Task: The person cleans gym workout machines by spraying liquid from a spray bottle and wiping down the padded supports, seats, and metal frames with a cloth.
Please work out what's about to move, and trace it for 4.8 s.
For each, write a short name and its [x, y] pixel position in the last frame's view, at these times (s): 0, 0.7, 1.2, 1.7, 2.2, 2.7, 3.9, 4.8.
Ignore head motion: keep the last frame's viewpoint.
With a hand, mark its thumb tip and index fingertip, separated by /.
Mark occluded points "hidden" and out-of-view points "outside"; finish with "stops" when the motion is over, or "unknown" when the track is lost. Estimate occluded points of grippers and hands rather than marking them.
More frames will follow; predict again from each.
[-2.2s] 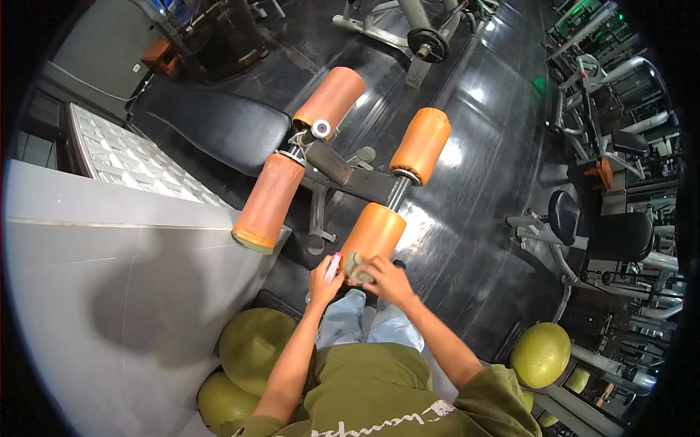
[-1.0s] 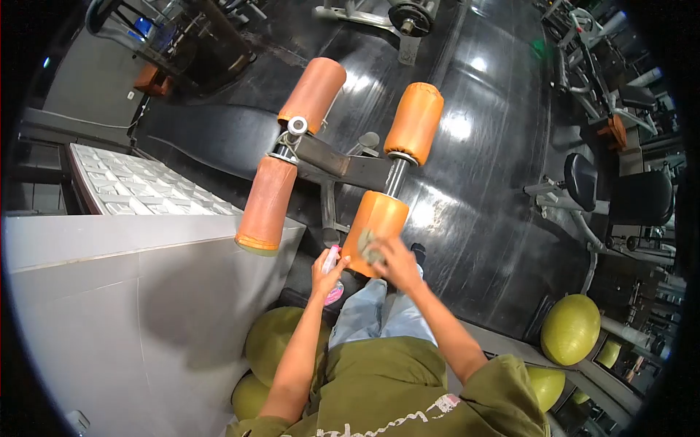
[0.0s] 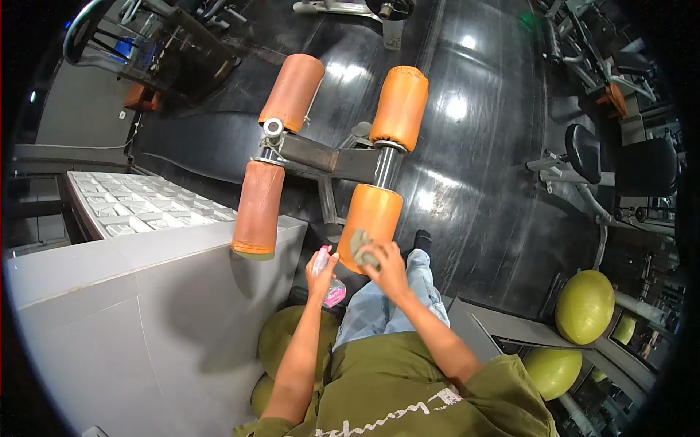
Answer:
clear spray bottle with pink nozzle: [327, 276] [336, 259] [329, 263] [341, 260] [325, 260] [321, 248] [370, 154] [359, 140]
gray-green cleaning cloth: [363, 250] [383, 257] [396, 243] [408, 205] [415, 259] [444, 176] [437, 92] [389, 122]
left hand: [336, 250]/[333, 248] [359, 252]/[342, 249] [349, 249]/[340, 250] [366, 257]/[346, 244] [340, 246]/[333, 249] [333, 224]/[335, 236] [387, 117]/[380, 133] [372, 126]/[362, 130]
right hand: [367, 262]/[365, 246] [379, 263]/[388, 250] [388, 244]/[400, 238] [407, 198]/[409, 196] [414, 241]/[413, 238] [448, 145]/[442, 147] [430, 82]/[428, 80] [401, 127]/[389, 116]

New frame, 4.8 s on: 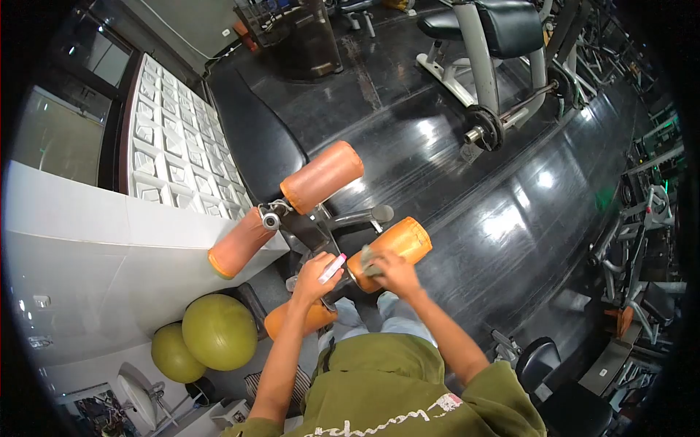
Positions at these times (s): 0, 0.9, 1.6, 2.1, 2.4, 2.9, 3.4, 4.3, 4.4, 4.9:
clear spray bottle with pink nozzle: [326, 272] [338, 269] [333, 258] [341, 274] [343, 267] [338, 258] [336, 270] [337, 257] [338, 261] [346, 268]
gray-green cleaning cloth: [370, 263] [419, 235] [411, 239] [410, 238] [373, 268] [389, 248] [409, 244] [354, 280] [358, 280] [378, 279]
left hand: [343, 269]/[335, 265] [363, 277]/[352, 259] [351, 257]/[344, 251] [368, 279]/[362, 263] [362, 269]/[358, 258] [360, 256]/[351, 252] [363, 273]/[356, 259] [354, 259]/[350, 252] [353, 261]/[352, 254] [369, 273]/[360, 256]
right hand: [376, 273]/[373, 260] [414, 247]/[417, 234] [408, 250]/[412, 237] [404, 252]/[406, 235] [375, 277]/[375, 264] [387, 257]/[391, 244] [405, 251]/[409, 237] [358, 293]/[355, 277] [365, 290]/[362, 276] [375, 289]/[379, 277]

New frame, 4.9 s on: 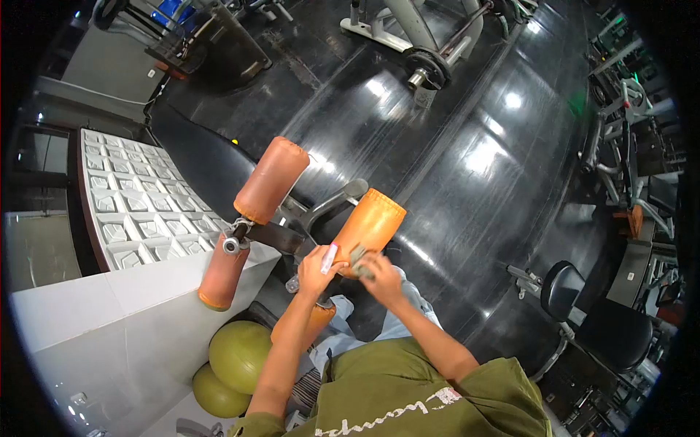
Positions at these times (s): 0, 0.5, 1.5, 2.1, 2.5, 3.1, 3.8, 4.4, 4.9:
clear spray bottle with pink nozzle: [324, 263] [317, 256] [317, 249] [318, 250] [323, 254] [288, 296] [295, 305] [286, 308] [284, 308]
gray-green cleaning cloth: [360, 262] [355, 245] [380, 227] [391, 213] [345, 273] [378, 251] [361, 311] [336, 275] [359, 289]
left hand: [348, 260]/[334, 246] [333, 252]/[328, 242] [336, 251]/[327, 241] [336, 243]/[328, 237] [346, 256]/[332, 239] [308, 289]/[296, 291] [308, 305]/[303, 297] [316, 316]/[302, 304] [314, 315]/[300, 302]
right hand: [362, 274]/[360, 260] [362, 257]/[359, 243] [388, 238]/[379, 229] [400, 228]/[389, 214] [358, 284]/[344, 277] [380, 257]/[375, 244] [357, 313]/[362, 297] [345, 288]/[334, 274] [359, 283]/[366, 273]

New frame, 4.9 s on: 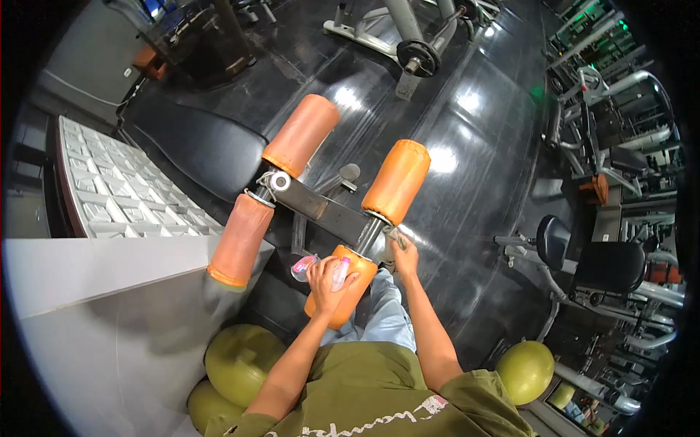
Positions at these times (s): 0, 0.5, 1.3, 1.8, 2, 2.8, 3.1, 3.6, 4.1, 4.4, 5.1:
clear spray bottle with pink nozzle: [320, 270] [324, 270] [273, 234] [264, 227] [266, 226] stops
gray-green cleaning cloth: [392, 244] [388, 245] [371, 226] [348, 226] [340, 222] [344, 223] [343, 218] [346, 206] [329, 205] [295, 196] [314, 210]
left hand: [357, 272]/[340, 259] [346, 266]/[335, 255] [285, 226]/[277, 228] [264, 206]/[262, 203] stops
right hand: [392, 236]/[396, 227] [382, 249]/[386, 243] [341, 215]/[340, 213] [341, 233]/[339, 222] [333, 224]/[331, 219] [328, 231]/[327, 228] [345, 220]/[344, 214] [349, 207]/[353, 205] [317, 199]/[326, 199] [289, 195]/[296, 188] [308, 211]/[317, 206]

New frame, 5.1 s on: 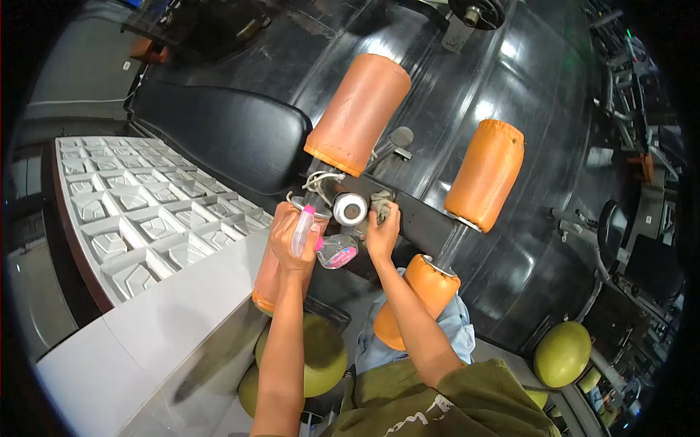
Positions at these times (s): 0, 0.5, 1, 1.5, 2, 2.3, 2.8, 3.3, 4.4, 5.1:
clear spray bottle with pink nozzle: [327, 245] [321, 250] [314, 253] [313, 249] [311, 247] [313, 244] [314, 244] [312, 245] [315, 245] [318, 248]
gray-green cleaning cloth: [378, 208] [380, 212] [357, 206] [351, 211] [351, 207] [374, 170] [318, 166] [330, 174] [362, 187] [347, 177]
left hand: [318, 222]/[310, 220] [309, 224]/[307, 220] [303, 226]/[301, 221] [302, 228]/[298, 221] [304, 224]/[300, 222] [309, 223]/[304, 221] [311, 221]/[305, 219] [311, 224]/[304, 220] [310, 221]/[304, 219] [303, 228]/[304, 221]
right hand: [370, 210]/[381, 201] [377, 217]/[383, 205] [361, 216]/[350, 204] [342, 206]/[345, 191] [348, 214]/[354, 195] [363, 175]/[367, 166] [328, 167]/[329, 159] [335, 177]/[332, 164] [357, 183]/[349, 179] [341, 170]/[332, 164]

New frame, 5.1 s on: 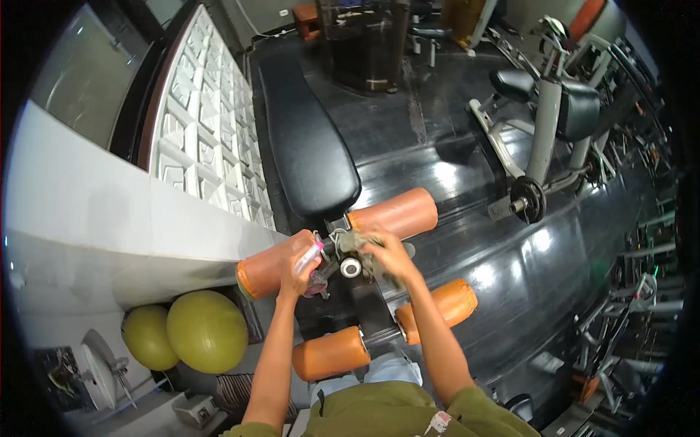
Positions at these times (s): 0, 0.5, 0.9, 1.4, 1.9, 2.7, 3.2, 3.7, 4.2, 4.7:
clear spray bottle with pink nozzle: [313, 273] [314, 310] [313, 314] [315, 313] [312, 324] [322, 375] [412, 414] [482, 427] [519, 403] [521, 401]
gray-green cleaning cloth: [362, 251] [349, 259] [362, 265] [352, 263] [366, 254] [394, 377] [432, 431] outside [506, 421] [514, 418]
left hand: [316, 256]/[317, 252] [316, 300]/[317, 295] [312, 302]/[315, 295] [310, 300]/[317, 295] [309, 310]/[315, 305] [337, 372]/[342, 368] [432, 413]/[429, 412] [492, 426]/[488, 425] [523, 405]/[519, 405] [523, 403]/[522, 400]
right hand: [363, 245]/[360, 238] [339, 263]/[338, 253] [364, 256]/[359, 253] [344, 276]/[340, 261] [363, 266]/[360, 249] [407, 372]/[408, 359] [444, 428]/[445, 419] outside/[481, 435] [512, 418]/[510, 416] [520, 414]/[517, 411]

